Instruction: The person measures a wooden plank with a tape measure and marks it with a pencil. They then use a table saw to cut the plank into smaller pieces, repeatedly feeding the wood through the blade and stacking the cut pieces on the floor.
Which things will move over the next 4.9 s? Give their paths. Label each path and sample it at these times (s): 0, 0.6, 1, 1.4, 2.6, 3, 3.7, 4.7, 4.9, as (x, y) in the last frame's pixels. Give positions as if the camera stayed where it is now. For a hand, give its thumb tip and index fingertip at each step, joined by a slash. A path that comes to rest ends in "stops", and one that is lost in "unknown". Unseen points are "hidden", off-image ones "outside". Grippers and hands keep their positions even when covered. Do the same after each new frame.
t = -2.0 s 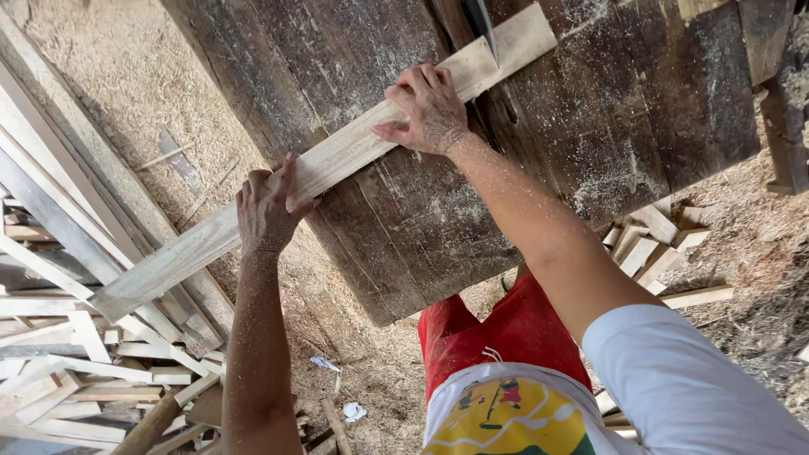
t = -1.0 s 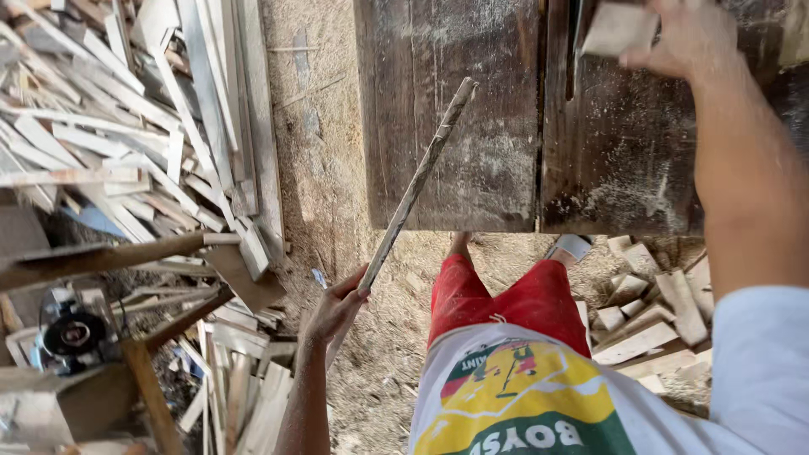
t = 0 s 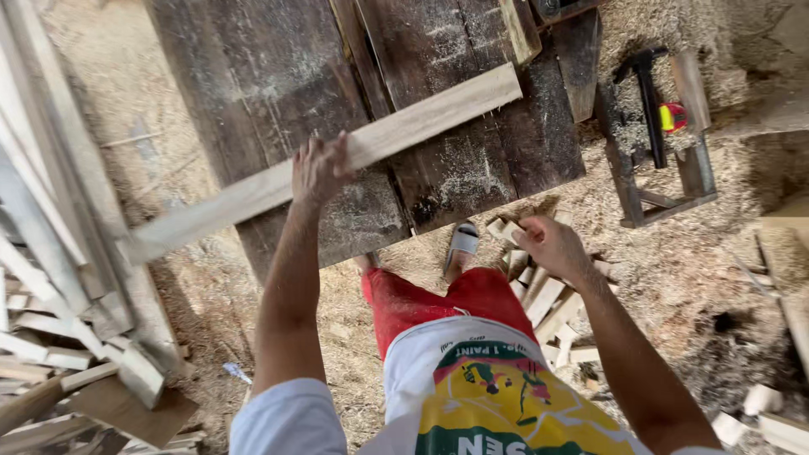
long pale plank with dark streaks on one side: (326, 162) (318, 140) (316, 140) (313, 143) (337, 120) (368, 245) (370, 299) (326, 191) (324, 156)
left hand: (365, 176)/(352, 113) (351, 151)/(325, 96) (349, 151)/(321, 99) (341, 152)/(319, 105) (332, 148)/(312, 88) (364, 259)/(367, 209) (358, 310)/(369, 260) (289, 228)/(269, 169) (299, 196)/(274, 135)
right hand: (507, 226)/(516, 215) (489, 178)/(498, 162) (480, 133)/(490, 112) (456, 109)/(451, 45) (469, 91)/(466, 31) (500, 291)/(520, 250) (471, 355)/(503, 320) (461, 177)/(462, 122) (456, 132)/(452, 76)

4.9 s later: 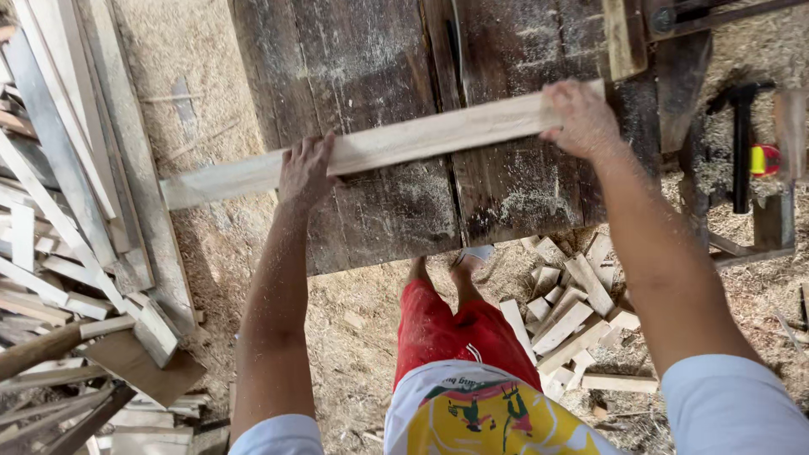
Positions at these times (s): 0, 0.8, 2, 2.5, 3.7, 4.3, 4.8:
long pale plank with dark streaks on one side: (383, 145) (381, 117) (368, 97) (368, 152) (382, 104) (333, 189) (434, 228)
short board with dark marks: hidden hidden hidden hidden hidden (540, 149) (617, 273)
left hand: (350, 182)/(335, 117) (389, 140)/(381, 88) (392, 106)/(392, 55) (403, 158)/(387, 133) (410, 120)/(402, 65) (412, 190)/(412, 147) (458, 254)/(446, 197)
right hand: (527, 138)/(534, 77) (540, 103)/(548, 40) (528, 87)/(530, 27) (548, 119)/(547, 91) (528, 89)/(528, 22) (548, 188)/(576, 145) (596, 292)/(635, 260)

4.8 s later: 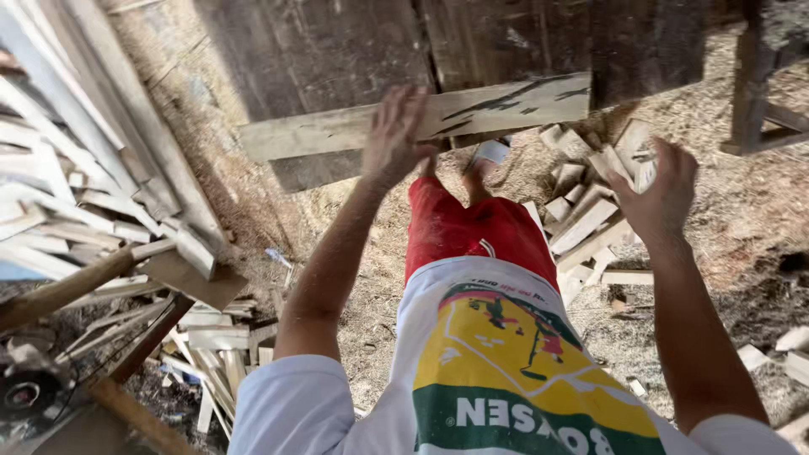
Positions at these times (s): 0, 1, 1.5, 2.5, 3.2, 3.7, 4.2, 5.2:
long pale plank with dark streaks on one side: (417, 119) outside outside outside outside (345, 56) (498, 139) (602, 236)
short pale board: hidden hidden hidden hidden hidden outside (511, 149) (587, 261)
left hand: (447, 147)/(427, 79) outside outside (384, 34)/outside outside (388, 31)/outside (612, 215)/(600, 172) (509, 342)/(501, 327)
right hand: (607, 177)/(658, 136) outside outside outside outside outside (563, 219)/(579, 203) (496, 416)/(487, 407)

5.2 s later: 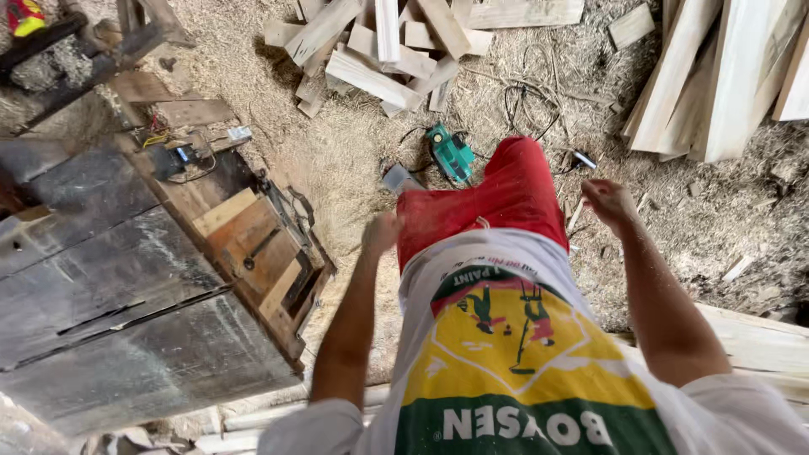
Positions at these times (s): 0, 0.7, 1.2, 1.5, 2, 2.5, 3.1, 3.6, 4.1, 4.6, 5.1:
long pale plank: (525, 13) (525, 13) (534, 14) outside outside (260, 134) (244, 402) (233, 356) (226, 362) (225, 365) (214, 368)
left hand: (413, 203)/(405, 208) (618, 117)/(608, 119) (618, 119)/(613, 116) (619, 110)/(612, 106) (619, 44)/outside (321, 216)/(266, 213) outside (177, 385)/(197, 405) (173, 352)/(139, 365) (163, 354)/(135, 368) (151, 360)/(121, 375)
right hand: (574, 178)/(576, 181) (520, 16)/outside outside outside outside (345, 184)/(322, 168) (176, 347)/(139, 330) (148, 310)/(113, 304) (122, 310)/(93, 313) (112, 308)/(84, 314) (99, 317)/(74, 323)

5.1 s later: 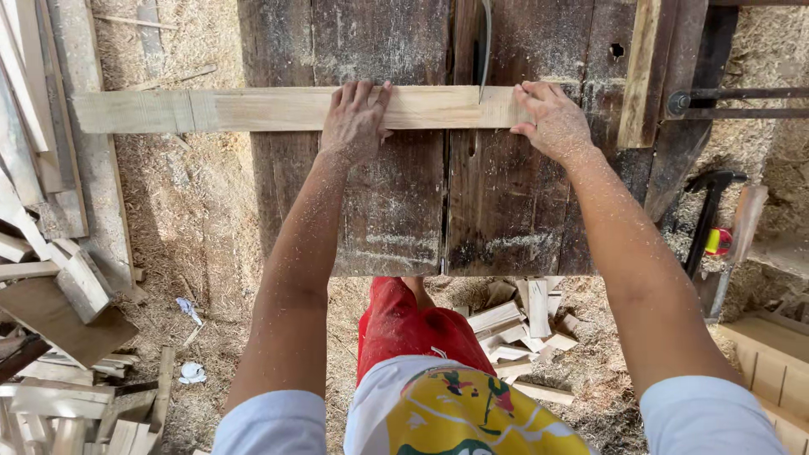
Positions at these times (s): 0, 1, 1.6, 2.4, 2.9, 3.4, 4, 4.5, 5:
long pale plank: (310, 109) (364, 243) (384, 227) (428, 135) (437, 135) (364, 196) (445, 212) (424, 147) (420, 128)
left hand: (397, 124)/(397, 64) (450, 256)/(463, 221) (378, 242)/(373, 197) (374, 166)/(349, 84) (386, 160)/(377, 90) (324, 198)/(330, 148) (377, 254)/(378, 204) (384, 167)/(397, 116) (387, 138)/(397, 89)
right hand: (497, 129)/(506, 73) (587, 290)/(603, 267) (499, 233)/(509, 193) (514, 159)/(543, 94) (527, 160)/(546, 103) (472, 269)/(488, 237) (449, 294)/(451, 281) (492, 176)/(528, 111) (500, 148)/(513, 95)

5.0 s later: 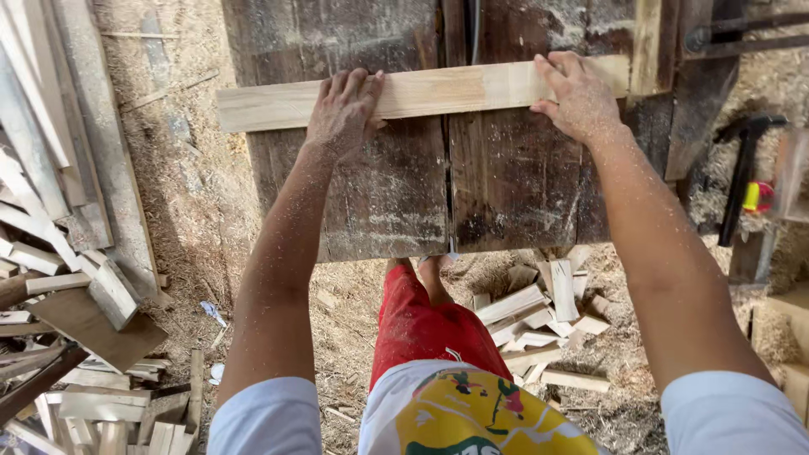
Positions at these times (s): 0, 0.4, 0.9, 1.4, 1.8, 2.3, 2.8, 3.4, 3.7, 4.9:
long pale plank: (423, 92) (425, 75) (423, 55) (344, 116) (292, 323) (304, 340) outside hidden hidden hidden
short pale board: hidden hidden hidden (545, 75) (621, 281) hidden hidden hidden hidden hidden
left hand: (388, 108)/(394, 50) (393, 101)/(390, 35) (396, 84)/(387, 12) (375, 112)/(357, 49) (319, 303)/(282, 285) (327, 355)/(318, 314) outside/(569, 436) outside outside outside
right hand: (516, 107)/(527, 43) (522, 85)/(529, 21) (517, 65)/outside (523, 117)/(549, 52) (621, 267)/(619, 276) (404, 354)/(422, 329) outside outside outside (471, 349)/(508, 333)

